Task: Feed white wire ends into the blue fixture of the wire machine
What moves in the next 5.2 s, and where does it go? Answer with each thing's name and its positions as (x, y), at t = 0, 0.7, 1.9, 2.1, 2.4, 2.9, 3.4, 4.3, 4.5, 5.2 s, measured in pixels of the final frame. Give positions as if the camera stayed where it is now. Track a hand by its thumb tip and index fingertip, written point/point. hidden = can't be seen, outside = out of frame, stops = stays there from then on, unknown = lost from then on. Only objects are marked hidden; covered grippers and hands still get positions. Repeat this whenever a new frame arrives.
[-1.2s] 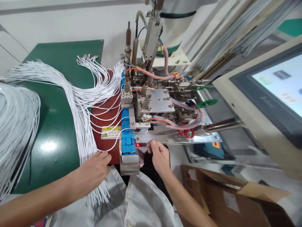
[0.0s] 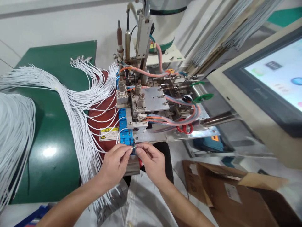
white wire: (131, 149) (131, 149) (129, 147) (128, 145) (128, 142) (128, 142) (128, 148) (129, 145) (130, 146) (128, 141)
left hand: (130, 152)/(134, 150) (128, 150)/(131, 150) (127, 150)/(129, 146) (124, 147)/(126, 147) (122, 143)/(126, 146) (123, 143)/(126, 145) (123, 150)/(127, 149) (129, 148)/(131, 138) (130, 147)/(133, 141) (122, 144)/(128, 144)
right hand: (138, 148)/(136, 148) (135, 147)/(135, 152) (137, 146)/(135, 149) (138, 142)/(136, 145) (138, 142)/(137, 145) (137, 140)/(136, 144) (136, 144)/(135, 148) (134, 144)/(133, 147) (136, 145)/(134, 148) (138, 141)/(137, 145)

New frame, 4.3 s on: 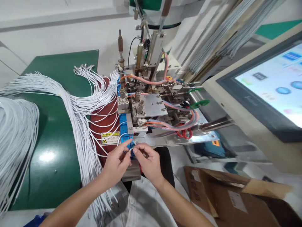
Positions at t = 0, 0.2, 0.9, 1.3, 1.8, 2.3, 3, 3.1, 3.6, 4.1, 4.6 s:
white wire: (130, 150) (131, 150) (129, 146) (129, 146) (129, 147) (125, 137) (117, 141) stops
white wire: hidden hidden hidden hidden hidden hidden (110, 184) (121, 178) (136, 155) (137, 155) (133, 153)
left hand: (130, 152)/(132, 143) (131, 152)/(133, 145) (123, 149)/(129, 148) (122, 147)/(128, 148) (123, 149)/(127, 148) (120, 144)/(125, 141) (111, 177)/(106, 183) (116, 171)/(114, 175) (134, 158)/(138, 149) (134, 157)/(139, 156) (131, 154)/(135, 156)
right hand: (135, 149)/(134, 152) (137, 150)/(135, 152) (138, 146)/(137, 150) (138, 144)/(138, 149) (137, 142)/(139, 150) (148, 139)/(143, 147) (151, 144)/(147, 154) (151, 146)/(146, 155) (143, 152)/(141, 155) (143, 155)/(140, 153) (140, 151)/(137, 151)

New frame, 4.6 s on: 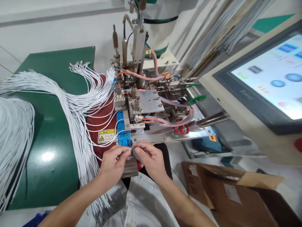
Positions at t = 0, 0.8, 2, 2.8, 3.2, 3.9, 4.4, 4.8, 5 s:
white wire: (130, 150) (131, 150) (130, 152) (130, 151) (129, 147) (125, 143) (125, 144) (124, 140) (114, 139)
left hand: (128, 151)/(131, 153) (129, 152)/(132, 155) (126, 154)/(131, 159) (129, 153)/(129, 153) (126, 149)/(130, 148) (118, 145)/(123, 144) (118, 145)/(122, 145) (117, 147)/(122, 141) (114, 162)/(117, 160)
right hand: (137, 147)/(134, 148) (135, 147)/(134, 151) (134, 151)/(134, 157) (137, 150)/(134, 154) (135, 146)/(133, 151) (135, 143)/(135, 147) (134, 139)/(136, 147) (140, 135)/(138, 142) (147, 136)/(143, 143)

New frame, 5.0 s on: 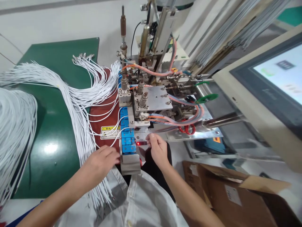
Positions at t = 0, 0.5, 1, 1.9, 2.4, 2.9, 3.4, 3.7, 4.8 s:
white wire: hidden (126, 161) (136, 149) (134, 146) (133, 145) (133, 145) (133, 145) (134, 150) (131, 147)
left hand: (117, 159)/(119, 157) (120, 159)/(119, 162) (137, 152)/(139, 150) (133, 148)/(136, 148) (132, 148)/(133, 149) (132, 147)/(132, 149) (132, 148)/(133, 150) (132, 151)/(135, 156) (129, 147)/(132, 150)
right hand: (151, 134)/(147, 141) (153, 140)/(147, 148) (142, 147)/(139, 150) (139, 146)/(137, 148) (139, 144)/(137, 147) (137, 144)/(136, 148) (137, 145)/(135, 146) (139, 149)/(137, 152) (135, 145)/(135, 150)

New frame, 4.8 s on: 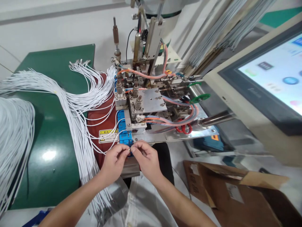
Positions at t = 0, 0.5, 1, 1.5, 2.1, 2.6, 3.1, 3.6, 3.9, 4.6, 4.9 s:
white wire: (129, 149) (130, 149) (128, 149) (130, 150) (130, 148) (127, 143) (127, 143) (127, 143) (126, 144) (113, 138) (113, 138)
left hand: (127, 150)/(130, 153) (126, 151)/(130, 153) (127, 150)/(129, 154) (130, 151)/(131, 150) (128, 147)/(128, 149) (121, 143)/(126, 143) (120, 143)/(123, 145) (119, 144)/(123, 146) (119, 146)/(123, 147) (116, 161)/(120, 157) (114, 177)/(113, 182)
right hand: (133, 148)/(133, 152) (133, 147)/(134, 151) (132, 148)/(131, 151) (134, 148)/(133, 153) (135, 148)/(134, 153) (137, 142)/(136, 146) (136, 143)/(136, 146) (137, 141)/(137, 147) (135, 138)/(136, 147) (147, 135)/(143, 142) (149, 139)/(145, 148)

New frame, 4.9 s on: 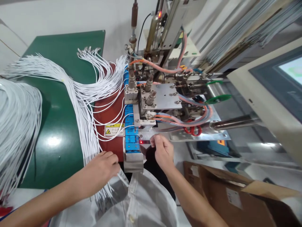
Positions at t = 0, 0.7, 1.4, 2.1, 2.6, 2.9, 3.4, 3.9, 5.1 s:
white wire: (121, 178) (140, 145) (139, 145) (138, 144) (136, 151) (137, 144) (135, 150) (134, 141) (134, 144)
left hand: (118, 170)/(116, 175) (139, 146)/(141, 148) (137, 146)/(140, 147) (136, 146)/(138, 146) (133, 153)/(135, 158) (135, 146)/(135, 149) (134, 151)/(133, 156) (132, 143)/(132, 145) (131, 145)/(133, 144)
right hand: (157, 136)/(152, 146) (150, 142)/(144, 144) (143, 144)/(142, 146) (143, 146)/(140, 146) (141, 151)/(139, 154) (141, 142)/(140, 147) (137, 146)/(141, 152) (141, 142)/(139, 141) (137, 145)/(137, 145)

